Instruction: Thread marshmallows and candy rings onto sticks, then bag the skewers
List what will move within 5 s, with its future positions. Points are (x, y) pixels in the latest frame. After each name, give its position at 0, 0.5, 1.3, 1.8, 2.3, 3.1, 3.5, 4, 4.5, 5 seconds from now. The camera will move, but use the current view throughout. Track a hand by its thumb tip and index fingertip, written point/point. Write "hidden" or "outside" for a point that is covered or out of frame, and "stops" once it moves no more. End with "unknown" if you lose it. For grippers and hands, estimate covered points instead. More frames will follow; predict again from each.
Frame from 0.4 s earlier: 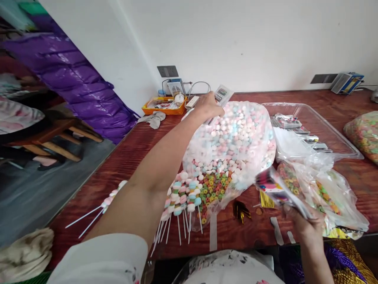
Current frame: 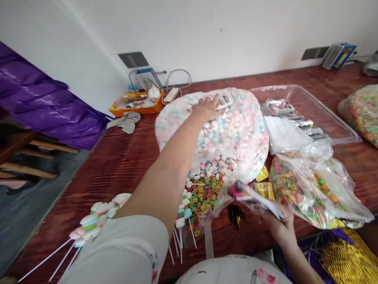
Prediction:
thick stack of printed candy bags: (221, 103) (216, 110) stops
thin stack of printed candy bags: (255, 199) (231, 215) (212, 271) (219, 264) (221, 245) (225, 233) (221, 234) (220, 239) (208, 263) (208, 263)
single clear printed candy bag: hidden hidden hidden hidden hidden hidden hidden hidden (199, 230) (191, 241)
left hand: (225, 114)/(217, 96) (213, 157)/(209, 148) (220, 259)/(223, 241) (215, 263)/(221, 253) (221, 245)/(223, 249) (232, 241)/(230, 237) (225, 236)/(224, 244) (221, 232)/(217, 242) (201, 233)/(204, 232) (181, 243)/(188, 230)
right hand: (258, 212)/(257, 211) (237, 224)/(235, 219) (237, 254)/(235, 221) (235, 224)/(235, 206) (242, 220)/(240, 210) (254, 220)/(251, 221) (254, 227)/(251, 226) (251, 226)/(247, 226) (243, 231)/(239, 232) (206, 245)/(210, 247)

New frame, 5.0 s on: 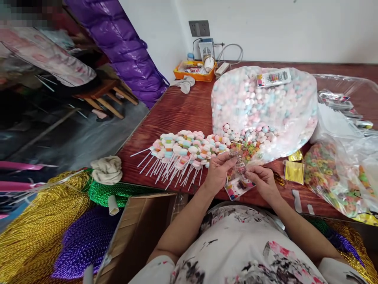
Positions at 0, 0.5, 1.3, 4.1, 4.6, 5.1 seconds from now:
single clear printed candy bag: (237, 165) (242, 163) (254, 166) (252, 170) (252, 169) (249, 171)
crumpled beige cloth: (106, 170) (106, 170) (106, 170) hidden hidden (118, 168)
left hand: (238, 157)/(238, 156) (239, 146)/(233, 149) (250, 170)/(248, 173) unknown
right hand: (245, 173)/(245, 178) (260, 178)/(253, 168) (270, 169)/(265, 170) (260, 171)/(261, 172) (256, 169)/(256, 169) (253, 171)/(254, 171)

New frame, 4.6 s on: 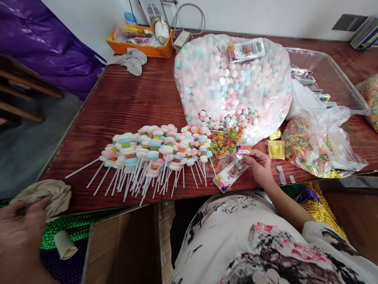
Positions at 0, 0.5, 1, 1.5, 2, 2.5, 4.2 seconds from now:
single clear printed candy bag: (240, 159) (238, 162) (238, 166) (207, 160) (216, 176) (213, 180) (246, 189)
marshmallow and candy ring skewer: hidden hidden hidden hidden hidden (198, 132) (258, 176)
right hand: (244, 157)/(244, 157) (242, 161)/(242, 160) (240, 169)/(240, 157) (281, 140)/(282, 138) (284, 151)/(279, 153) (225, 136)/(224, 138) (268, 158)/(277, 162)

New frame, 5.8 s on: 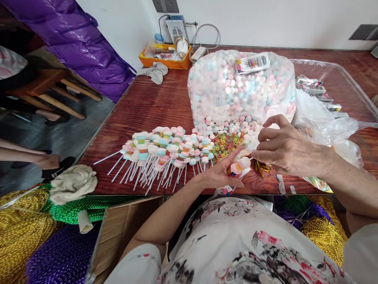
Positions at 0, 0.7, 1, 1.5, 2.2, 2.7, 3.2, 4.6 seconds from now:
single clear printed candy bag: (227, 181) (226, 181) (228, 183) (216, 182) (223, 169) (218, 171) (220, 171) (230, 192)
marshmallow and candy ring skewer: (240, 166) (235, 162) (235, 168) (226, 168) (234, 161) (234, 163) (229, 165) (241, 175)
left hand: (246, 187)/(242, 146) (242, 189)/(239, 144) (241, 195)/(243, 144) (222, 204)/(229, 190) (238, 177)/(233, 169) (236, 186)/(240, 162) (234, 187)/(237, 149) (235, 205)/(234, 195)
right hand: (260, 156)/(265, 163) (253, 150)/(253, 157) (249, 158)/(251, 163) (249, 152)/(249, 158) (253, 154)/(257, 156) (258, 153)/(261, 159) (255, 158)/(257, 165) (255, 159)/(256, 165)

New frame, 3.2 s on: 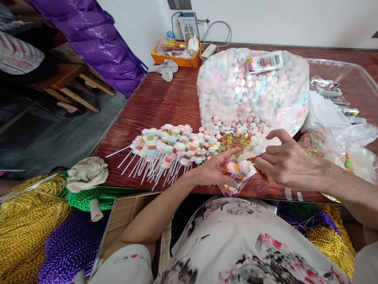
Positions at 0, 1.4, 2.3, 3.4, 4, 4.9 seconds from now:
single clear printed candy bag: (226, 172) (235, 194) (233, 182) (230, 179) (231, 182) (229, 177)
marshmallow and candy ring skewer: (236, 167) (247, 178) (245, 168) (239, 169) (238, 171) (239, 175)
left hand: (239, 189)/(244, 150) (239, 207)/(238, 196) (241, 188)/(242, 176) (239, 180)/(232, 175) (246, 200)/(245, 179) (240, 185)/(231, 178)
right hand: (263, 162)/(265, 169) (263, 162)/(263, 168) (269, 154)/(267, 158) (257, 159)/(265, 165) (253, 158)/(260, 164) (261, 171)/(267, 178)

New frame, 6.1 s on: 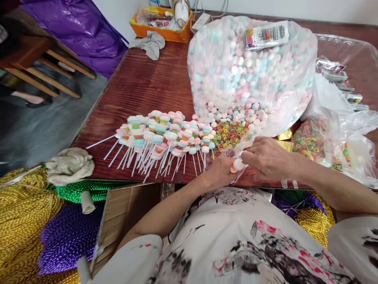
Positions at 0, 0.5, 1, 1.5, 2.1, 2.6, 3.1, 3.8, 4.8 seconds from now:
single clear printed candy bag: (233, 168) (216, 162) (227, 161) (225, 173) (235, 180) (227, 180) (234, 162) (231, 163) (229, 165)
marshmallow and candy ring skewer: (237, 165) (264, 116) (240, 128) (234, 145) (238, 159) (225, 165) (236, 146) (253, 159) (242, 161)
left hand: (243, 169)/(236, 173) (228, 172)/(224, 167) (236, 163)/(228, 161) (229, 161)/(236, 158) (239, 173)/(234, 172) (233, 172)/(224, 171) unknown
right hand: (251, 161)/(252, 165) (292, 124)/(287, 129) (231, 162)/(231, 160) (236, 165)/(235, 164) (244, 170)/(241, 168) (236, 172)/(237, 173) (244, 159)/(239, 156) (291, 158)/(279, 159) (269, 152)/(272, 162)

